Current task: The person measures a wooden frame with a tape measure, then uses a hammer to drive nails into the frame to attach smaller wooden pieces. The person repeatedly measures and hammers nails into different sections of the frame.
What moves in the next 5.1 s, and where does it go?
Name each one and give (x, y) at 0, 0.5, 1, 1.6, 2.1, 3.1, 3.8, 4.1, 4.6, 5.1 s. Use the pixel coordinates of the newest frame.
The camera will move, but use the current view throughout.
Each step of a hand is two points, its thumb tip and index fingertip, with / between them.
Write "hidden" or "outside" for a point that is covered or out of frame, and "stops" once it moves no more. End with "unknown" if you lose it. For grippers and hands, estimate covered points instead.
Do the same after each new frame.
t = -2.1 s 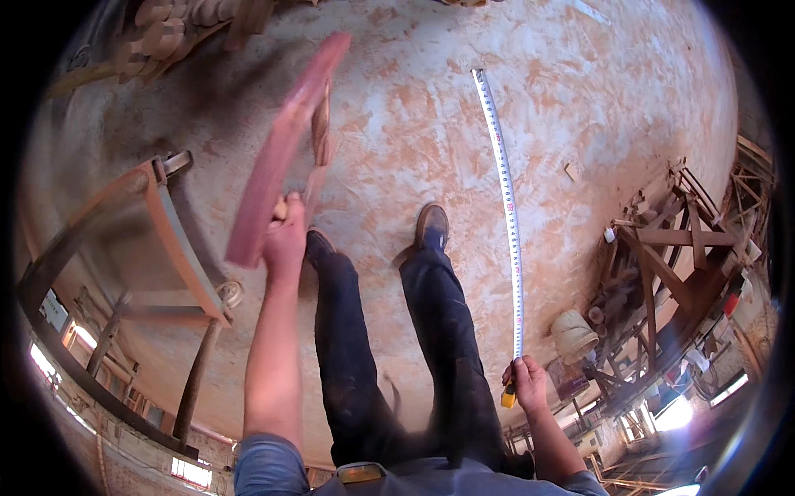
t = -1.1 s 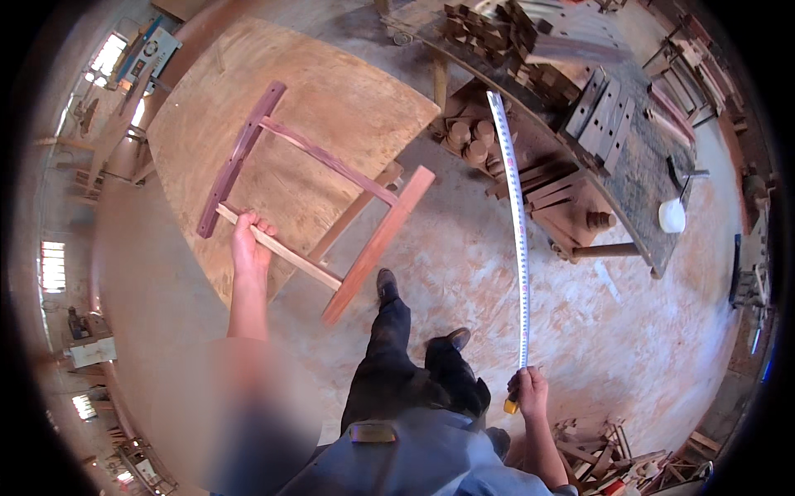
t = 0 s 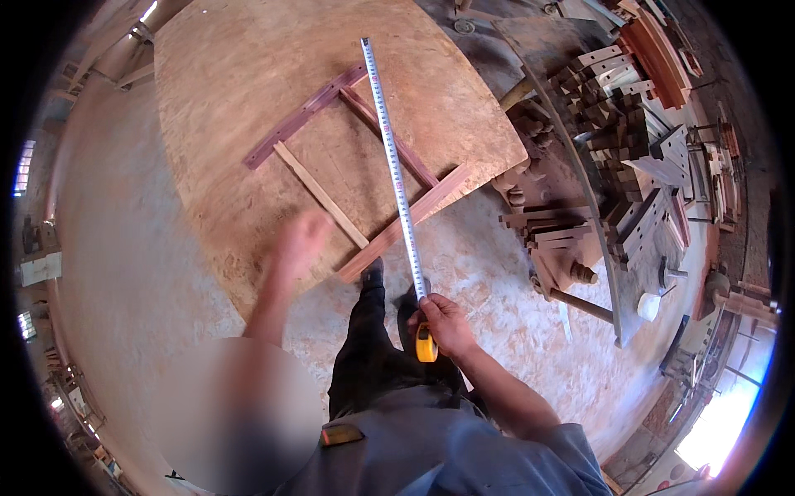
yellow tape measure: (426, 343) (385, 346) (343, 332) (342, 324) (341, 320) (351, 319) stops
left hand: (333, 223)/(328, 228) (381, 302)/(389, 302) (341, 299)/(346, 303) (336, 290)/(342, 295) (337, 289)/(343, 293) (344, 285)/(350, 289) stops
right hand: (423, 301)/(416, 311) (388, 316)/(381, 317) (448, 300)/(441, 300) (454, 301)/(447, 300) (459, 300)/(452, 300) (470, 293)/(465, 293) unknown

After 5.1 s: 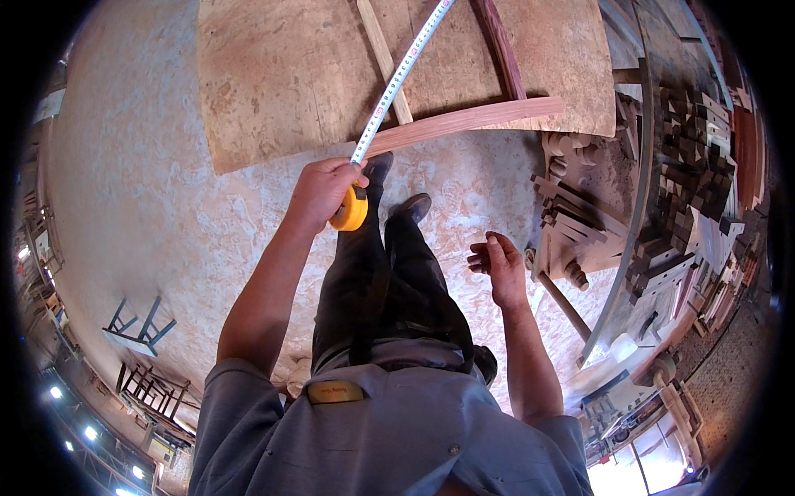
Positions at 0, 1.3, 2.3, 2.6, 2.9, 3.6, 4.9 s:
yellow tape measure: (350, 210) (470, 249) (561, 200) (567, 185) (572, 164) stops
left hand: (358, 166)/(364, 167) (450, 214)/(452, 184) (376, 169)/(368, 134) (369, 167)/(364, 136) (361, 165)/(355, 134) stops
right hand: (492, 237)/(483, 234) (468, 193)/(458, 204) (546, 153)/(547, 163) (552, 137)/(555, 146) (558, 124)/(557, 124) stops

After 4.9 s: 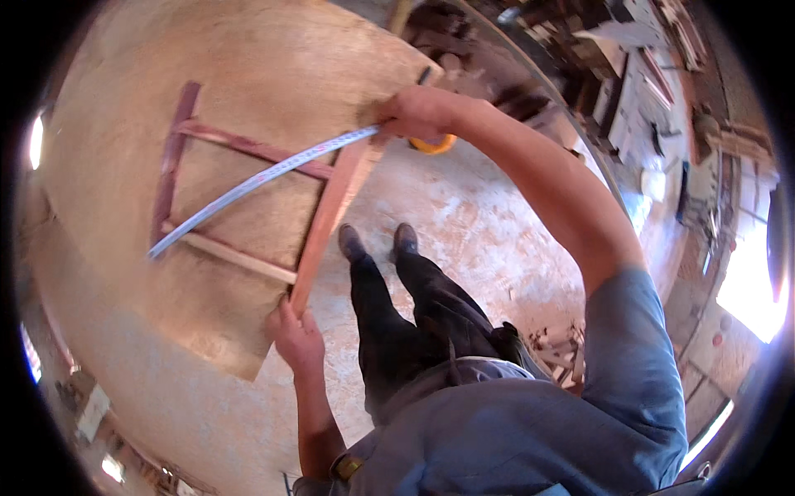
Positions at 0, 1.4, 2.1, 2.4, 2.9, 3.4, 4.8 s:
assembled wooden frame: (245, 202) (225, 206) (365, 177) (585, 145) (632, 239) (395, 280) (219, 196)
yellow tape measure: (432, 141) (504, 374) (542, 370) (554, 365) (567, 360) (573, 342) (574, 319)
left hand: (307, 310)/(286, 296) (197, 222)/(201, 223) (303, 210)/(299, 195) (519, 150)/(509, 145) (585, 256)/(581, 235) (344, 307)/(327, 301) (201, 211)/(185, 214)
right hand: (388, 133)/(388, 127) (506, 342)/(499, 346) (550, 350)/(544, 351) (563, 348)/(559, 349) (575, 342)/(570, 343) (581, 320)/(569, 320) (583, 287)/(571, 287)

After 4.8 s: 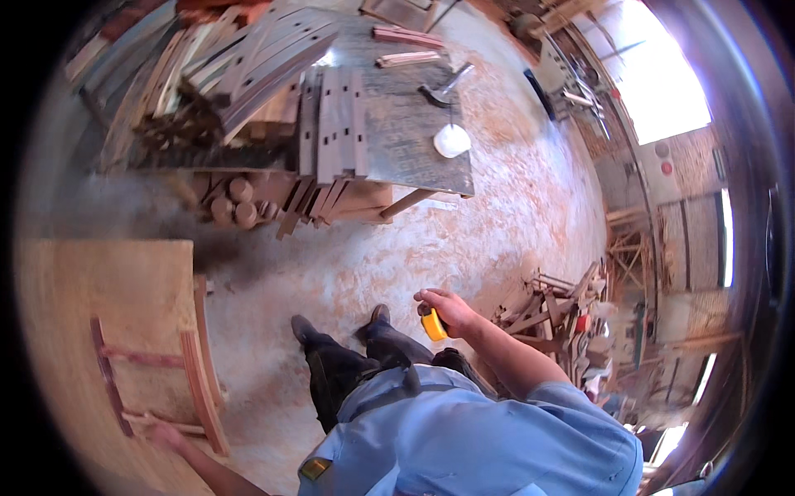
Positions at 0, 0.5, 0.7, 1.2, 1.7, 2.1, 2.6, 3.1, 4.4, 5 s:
yellow tape measure: (432, 324) (422, 301) (429, 255) (398, 155) (397, 146) stops
reddish wooden rail with mortises: (409, 33) (409, 33) (409, 33) (409, 33) (409, 33) (409, 33) (398, 35) (456, 51) (516, 177) (503, 173)
reddish wooden rail with mortises: (407, 40) (407, 40) (407, 40) (407, 40) (407, 40) (407, 40) (396, 43) (451, 50) (422, 118) (448, 118)
left hand: (148, 406)/(142, 412) (395, 276)/(401, 267) (413, 236)/(415, 235) (393, 161)/(380, 147) (391, 157)/(372, 145) (420, 257)/(403, 265) (509, 224)/(503, 233) (494, 110)/(479, 107) (523, 192)/(503, 182) (513, 182)/(505, 190)
right hand: (422, 292)/(414, 299) (414, 267)/(405, 256) (476, 249)/(470, 241) (528, 212)/(521, 210) (514, 151)/(510, 149) (456, 66)/(453, 53) (420, 56)/(414, 43) (472, 70)/(460, 76) (449, 133)/(442, 122) (441, 115)/(438, 116)

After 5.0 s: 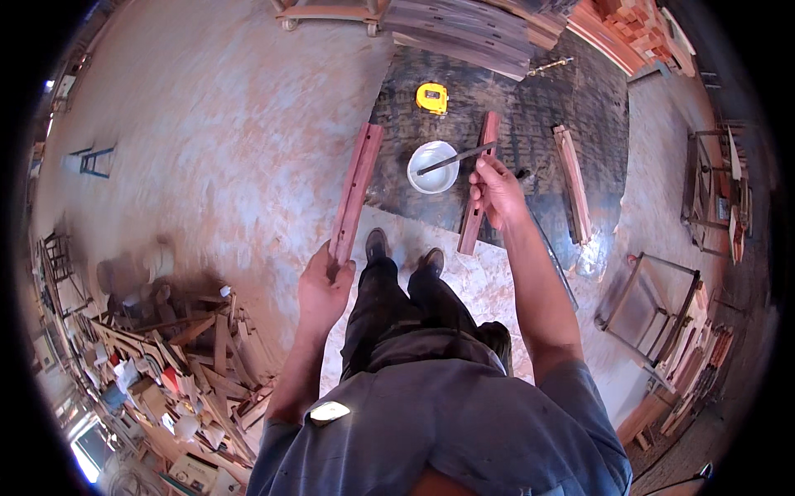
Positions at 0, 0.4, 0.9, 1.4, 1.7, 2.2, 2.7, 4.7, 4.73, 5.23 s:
reddish wooden rail with mortises: (354, 201) (343, 216) (327, 242) (332, 234) (341, 238) (350, 244) (366, 243) (357, 239) (357, 239) (302, 245)
thin dark glue brush: (456, 157) (455, 159) (458, 165) (461, 175) (462, 172) (465, 173) (431, 200) (401, 215) (400, 217) (468, 169)
left hand: (348, 266)/(337, 245) (342, 275)/(316, 265) (320, 265)/(335, 273) (333, 261)/(335, 258) (339, 263)/(345, 261) (348, 263)/(357, 263) (366, 266)/(369, 262) (361, 268)/(365, 261) (362, 268)/(365, 260) (317, 261)/(317, 249)
right hand: (479, 160)/(480, 166) (469, 154)/(466, 154) (458, 164)/(453, 161) (475, 161)/(470, 168) (479, 159)/(473, 163) (495, 151)/(485, 162) (464, 179)/(453, 186) (424, 214)/(419, 211) (423, 216)/(418, 213) (474, 166)/(474, 164)

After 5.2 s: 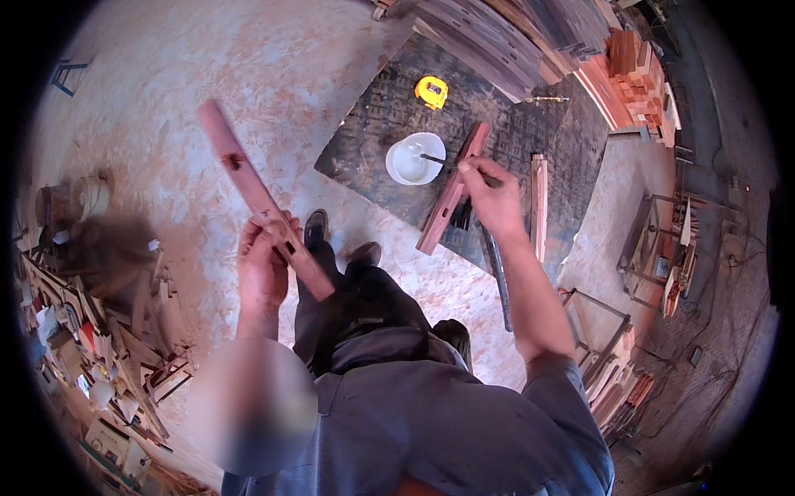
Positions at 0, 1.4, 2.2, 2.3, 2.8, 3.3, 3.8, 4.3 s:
reddish wooden rail with mortises: (263, 205) (278, 185) (276, 189) (276, 189) (277, 193) (279, 194) (332, 158) (347, 145)
thin dark glue brush: (460, 167) (415, 205) (393, 235) (398, 237) (412, 232) (448, 213) (459, 195) (451, 193)
left hand: (272, 227)/(274, 214) (290, 194)/(292, 189) (303, 204)/(302, 195) (301, 204)/(300, 195) (291, 205)/(293, 199) (290, 207)/(290, 199) (328, 172)/(331, 166) (336, 151)/(328, 155)
right hand: (462, 168)/(460, 165) (451, 196)/(432, 200) (399, 250)/(396, 238) (401, 254)/(396, 242) (419, 245)/(416, 235) (456, 223)/(447, 214) (461, 200)/(457, 195) (451, 197)/(448, 191)

